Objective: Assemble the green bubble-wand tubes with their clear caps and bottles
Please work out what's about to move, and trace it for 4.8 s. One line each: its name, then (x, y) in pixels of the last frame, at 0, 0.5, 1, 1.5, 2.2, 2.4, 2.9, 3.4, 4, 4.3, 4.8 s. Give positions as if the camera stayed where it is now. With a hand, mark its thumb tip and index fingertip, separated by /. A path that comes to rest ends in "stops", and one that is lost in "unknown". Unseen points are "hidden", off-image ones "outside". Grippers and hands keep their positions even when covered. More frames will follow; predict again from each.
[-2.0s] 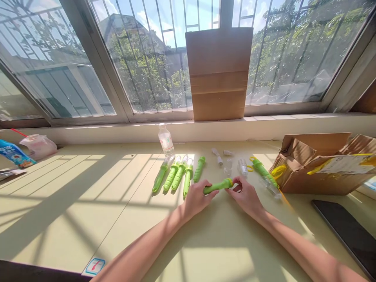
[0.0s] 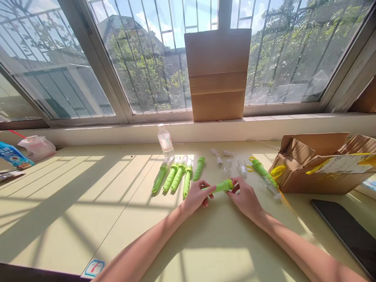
left hand: (218, 187)/(212, 190) (220, 192)/(212, 193) (220, 190)/(212, 192) (220, 189)/(213, 193) (221, 194)/(214, 196) (221, 193)/(214, 196) (220, 189)/(213, 195) (223, 193)/(213, 193) (221, 191)/(213, 196) (220, 188)/(213, 196) (218, 186)/(215, 196)

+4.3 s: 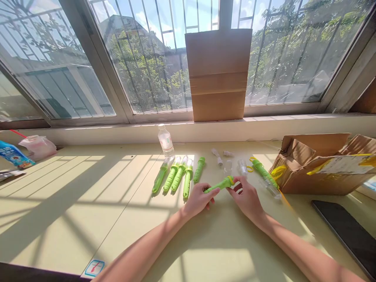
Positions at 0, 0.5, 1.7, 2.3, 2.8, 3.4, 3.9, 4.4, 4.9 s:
left hand: (220, 189)/(214, 197) (218, 186)/(216, 196) (220, 190)/(212, 196) (220, 188)/(218, 200) (224, 196)/(215, 193) (221, 190)/(213, 195) (219, 188)/(219, 200) (216, 184)/(217, 200) (217, 185)/(219, 204)

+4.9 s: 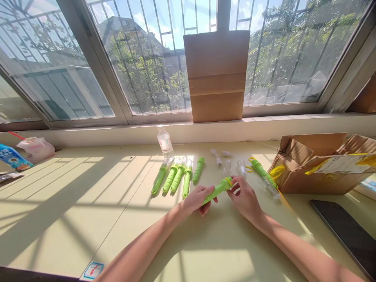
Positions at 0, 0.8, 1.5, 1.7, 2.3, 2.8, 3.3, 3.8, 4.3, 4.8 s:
left hand: (216, 186)/(218, 204) (220, 191)/(216, 201) (223, 194)/(214, 196) (222, 193)/(215, 196) (219, 188)/(220, 200) (220, 190)/(214, 194) (219, 188)/(219, 202) (220, 189)/(220, 202) (222, 191)/(216, 196) (225, 200)/(215, 194)

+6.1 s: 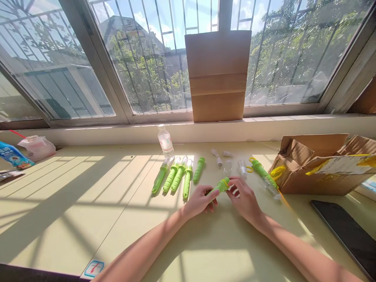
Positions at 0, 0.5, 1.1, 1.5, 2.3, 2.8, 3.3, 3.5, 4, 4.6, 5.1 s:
left hand: (221, 190)/(217, 202) (224, 194)/(215, 194) (222, 190)/(218, 196) (225, 196)/(216, 192) (219, 188)/(217, 197) (224, 196)/(216, 194) (221, 190)/(218, 200) (224, 195)/(217, 196) (223, 192)/(219, 200) (224, 192)/(216, 194) (220, 188)/(220, 200)

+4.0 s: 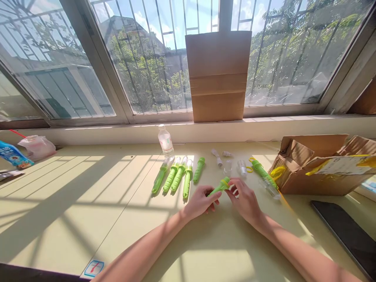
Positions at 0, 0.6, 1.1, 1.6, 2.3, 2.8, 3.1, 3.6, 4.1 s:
left hand: (223, 192)/(219, 200) (224, 192)/(216, 194) (220, 188)/(220, 200) (221, 188)/(219, 197) (217, 185)/(221, 197) stops

